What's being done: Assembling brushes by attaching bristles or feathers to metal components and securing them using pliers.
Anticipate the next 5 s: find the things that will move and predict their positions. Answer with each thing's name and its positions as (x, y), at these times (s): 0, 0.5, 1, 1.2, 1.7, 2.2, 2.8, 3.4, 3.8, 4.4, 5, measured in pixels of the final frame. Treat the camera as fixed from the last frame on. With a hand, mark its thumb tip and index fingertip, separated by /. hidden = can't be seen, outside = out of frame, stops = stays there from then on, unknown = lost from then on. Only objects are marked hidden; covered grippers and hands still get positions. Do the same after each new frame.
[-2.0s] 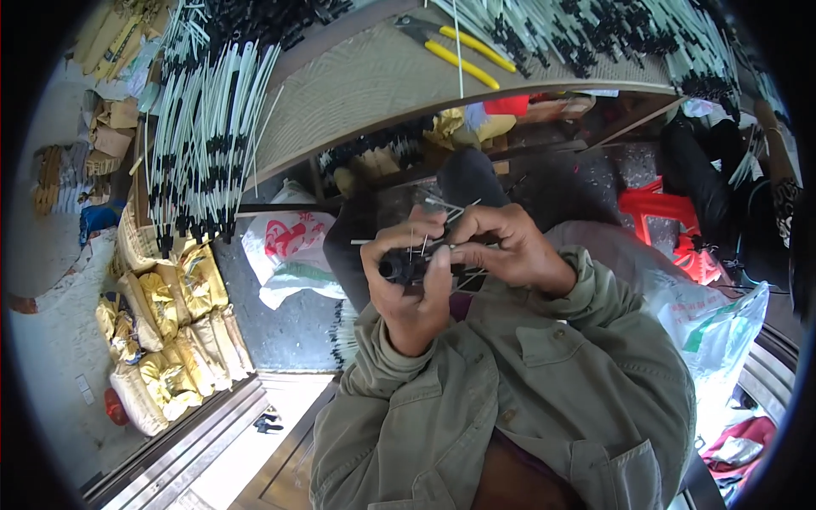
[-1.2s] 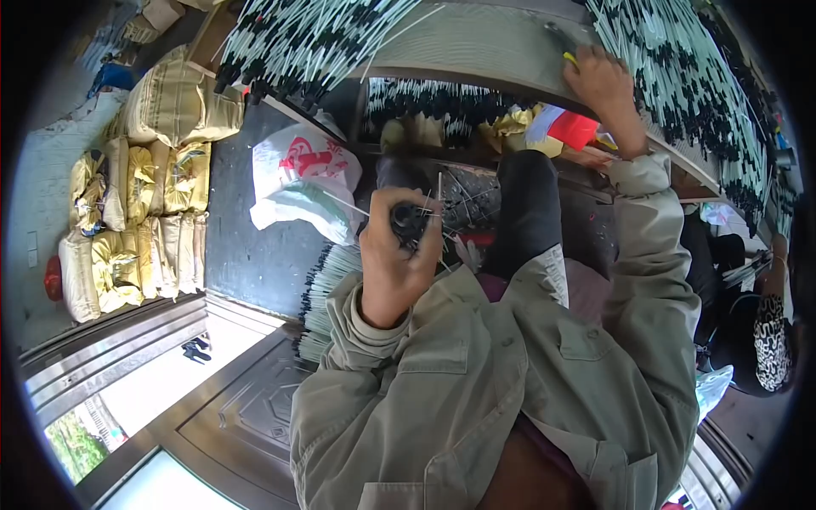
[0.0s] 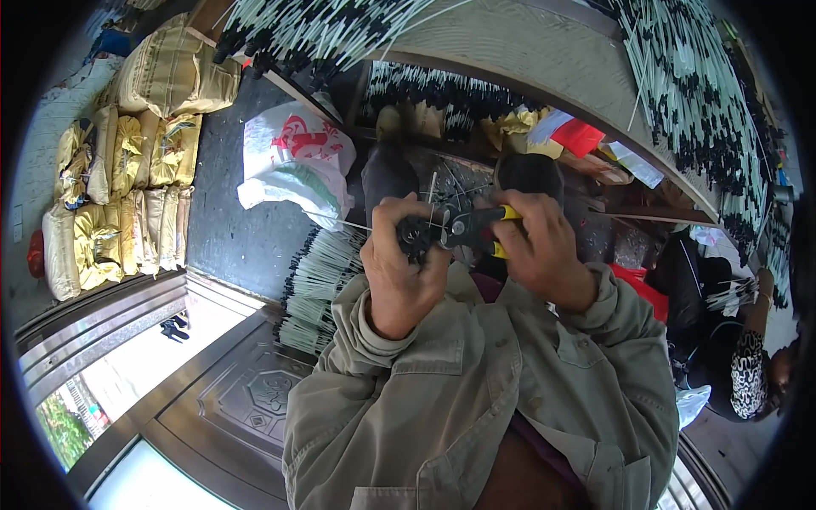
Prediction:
yellow-handled pliers: (485, 227) (506, 196) (519, 294) (506, 274) (509, 266) (511, 272) (506, 236) (487, 229) (473, 189) (443, 210) (496, 230)
bundle of white ribs with black fittings: (423, 235) (423, 234) (444, 291) (431, 277) (435, 266) (437, 267) (439, 250) (426, 242) (448, 258) (413, 265) (392, 276)
left hand: (434, 232)/(419, 210) (437, 236)/(423, 212) (476, 332)/(488, 264) (477, 323)/(475, 258) (472, 319)/(479, 248) (473, 314)/(484, 239) (485, 286)/(467, 221) (480, 272)/(455, 204) (420, 379)/(376, 212) (457, 291)/(414, 214) (436, 267)/(410, 254)
right hand: (506, 227)/(503, 214) (502, 165)/(493, 164) (545, 310)/(536, 309) (540, 290)/(541, 234) (544, 297)/(539, 234) (556, 303)/(537, 258) (549, 244)/(532, 219) (500, 237)/(507, 224) (459, 242)/(450, 220) (432, 251)/(429, 222) (509, 204)/(484, 189)

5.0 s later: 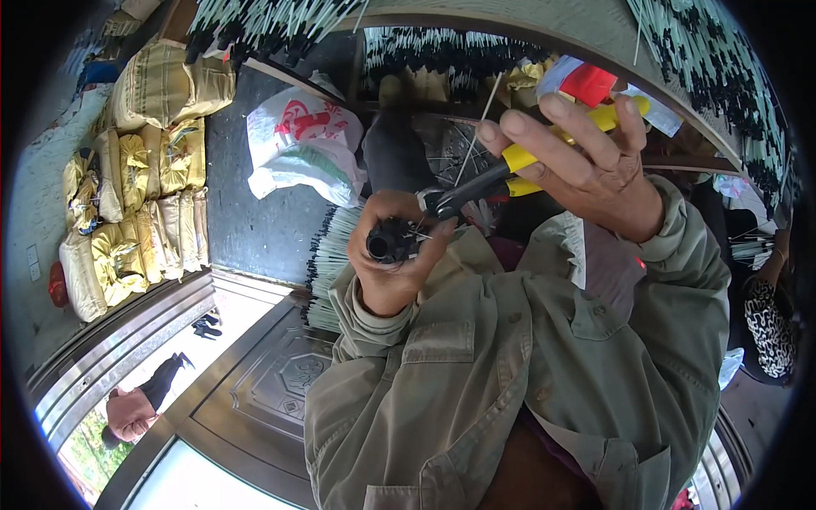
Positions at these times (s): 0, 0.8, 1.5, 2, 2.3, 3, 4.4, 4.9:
yellow-handled pliers: (504, 176) (486, 177) (496, 227) (499, 220) (486, 220) (465, 209) (437, 233) (509, 182)
bundle of white ribs with black fittings: (400, 240) (401, 218) (406, 239) (407, 234) (397, 235) (389, 233) (375, 227) (410, 222)
left hand: (448, 226)/(417, 215) (446, 216)/(420, 203) (458, 295)/(445, 218) (459, 280)/(442, 206) (457, 287)/(439, 208) (453, 256)/(412, 201) (394, 261)/(385, 200) (428, 271)/(417, 192)
right hand: (518, 149)/(485, 133) (506, 148)/(504, 138) (540, 255)/(518, 192) (552, 242)/(533, 192) (563, 268)/(518, 221) (510, 214)/(495, 191) (464, 247)/(453, 223) (559, 193)/(544, 156)

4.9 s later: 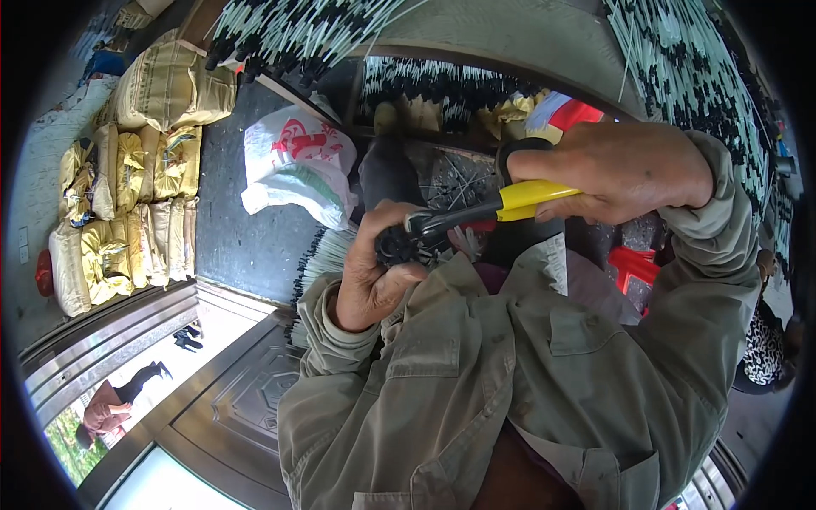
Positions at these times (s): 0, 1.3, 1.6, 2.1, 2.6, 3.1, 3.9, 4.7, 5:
yellow-handled pliers: (500, 208) (526, 25) stops
bundle of white ribs with black fittings: (408, 242) (348, 277) (369, 274) (394, 278) (407, 224) (434, 256) (432, 292) (426, 269) (428, 268)
left hand: (424, 287)/(415, 215) (223, 265)/(243, 233) (268, 234)/(294, 225) (323, 221)/(348, 214) (368, 226)/(380, 189) (409, 263)/(404, 242) (426, 278)/(420, 283) (421, 269)/(416, 262) (421, 263)/(420, 253)
right hand: (543, 219)/(531, 186) (545, 110)/(517, 43) (629, 313)/(646, 189) (407, 280)/(379, 257) (415, 238)/(406, 199) (431, 278)/(414, 231) (439, 302)/(445, 282) (431, 277)/(438, 255) (436, 281)/(440, 254)

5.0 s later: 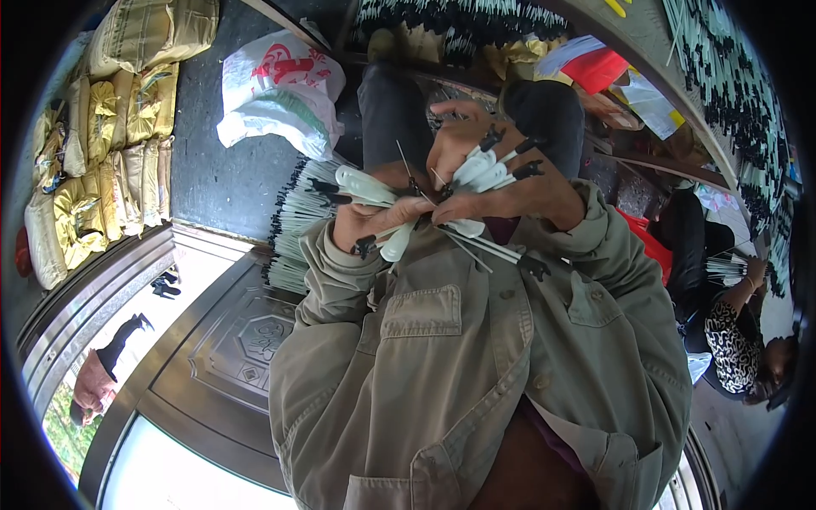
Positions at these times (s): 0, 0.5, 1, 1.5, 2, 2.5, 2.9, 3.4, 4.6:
bundle of white ribs with black fittings: (433, 207) (423, 171) (420, 195) (412, 181) (413, 175) (442, 216) (460, 220) (460, 221) (457, 227)
black plastic tubular hub: hidden hidden hidden hidden hidden (480, 95) (476, 177) (465, 204) (453, 206)
left hand: (424, 199)/(423, 187) (427, 190)/(413, 167) (409, 214)/(420, 184) (395, 204)/(416, 176) (409, 201)/(415, 175) (437, 234)/(450, 207) (444, 213)/(450, 184) (462, 227)/(461, 194) (453, 231)/(437, 210)
right hand: (443, 223)/(451, 191) (443, 166)/(440, 137) unknown

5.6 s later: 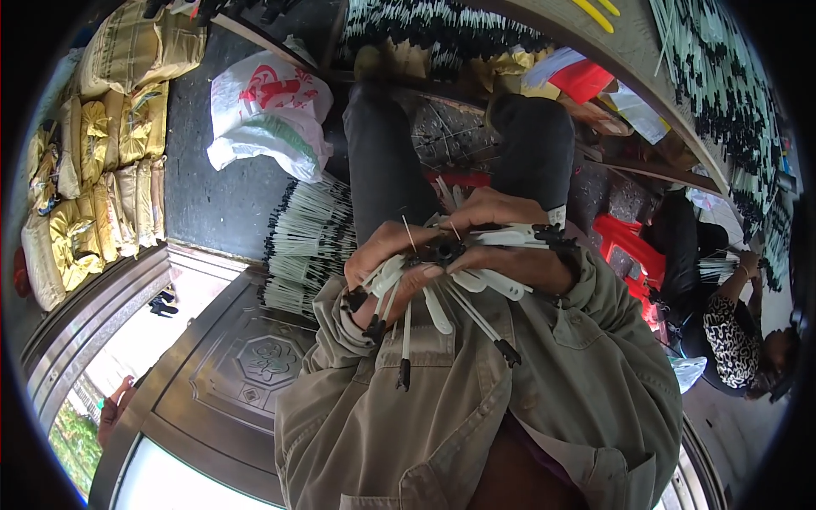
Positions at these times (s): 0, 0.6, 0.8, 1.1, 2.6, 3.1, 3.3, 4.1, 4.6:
yellow-handled pliers: (594, 13) (594, 13) (594, 13) (594, 13) (594, 13) (594, 13) (589, 6) outside outside
bundle of white ribs with black fittings: (441, 270) (442, 297) (440, 301) (437, 306) (429, 210) (445, 215) (422, 229) (425, 258) (432, 181)
black plastic tubular hub: (445, 250) (445, 277) (445, 279) (441, 289) (432, 208) (456, 217) (418, 227) (423, 257) (431, 197)
left hand: (440, 273)/(434, 231) (407, 297)/(418, 277) (418, 303)/(411, 275) (419, 304)/(407, 272) (418, 226)/(378, 184) (451, 238)/(435, 199) (443, 250)/(421, 199) (451, 267)/(440, 234) (458, 199)/(448, 185)
right hand: (452, 270)/(449, 226) (462, 298)/(448, 260) (462, 302)/(449, 266) (460, 307)/(444, 272) (433, 236)/(442, 195) (459, 248)/(462, 194) (512, 246)/(469, 207) (435, 251)/(446, 239) (541, 10)/(550, 1)

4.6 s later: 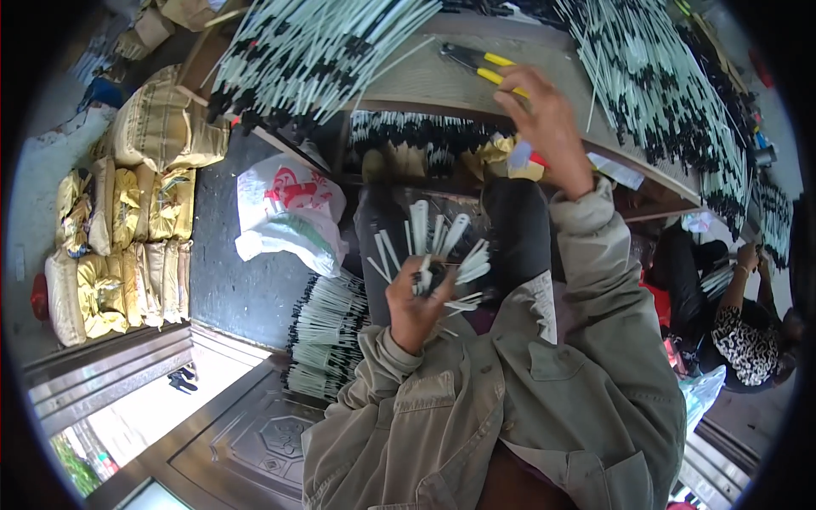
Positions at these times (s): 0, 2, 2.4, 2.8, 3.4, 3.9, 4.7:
yellow-handled pliers: (487, 66) (491, 308) (481, 301) (474, 295) (475, 290) (485, 283) (509, 64)
bundle of white ribs with black fittings: (431, 261) (422, 318) (420, 305) (423, 308) (424, 300) (431, 305) outside
black plastic tubular hub: (431, 274) (416, 310) (414, 300) (417, 305) (418, 298) (421, 303) hidden
left hand: (453, 274)/(443, 263) (446, 337)/(442, 287) (447, 326)/(441, 280) (453, 330)/(440, 287) (455, 314)/(437, 279) (451, 329)/(444, 291) outside
right hand: (496, 110)/(503, 99) (523, 324)/(494, 289) (520, 309)/(503, 268) (505, 300)/(486, 279) (501, 299)/(501, 285) (515, 296)/(513, 275) (507, 95)/(530, 82)

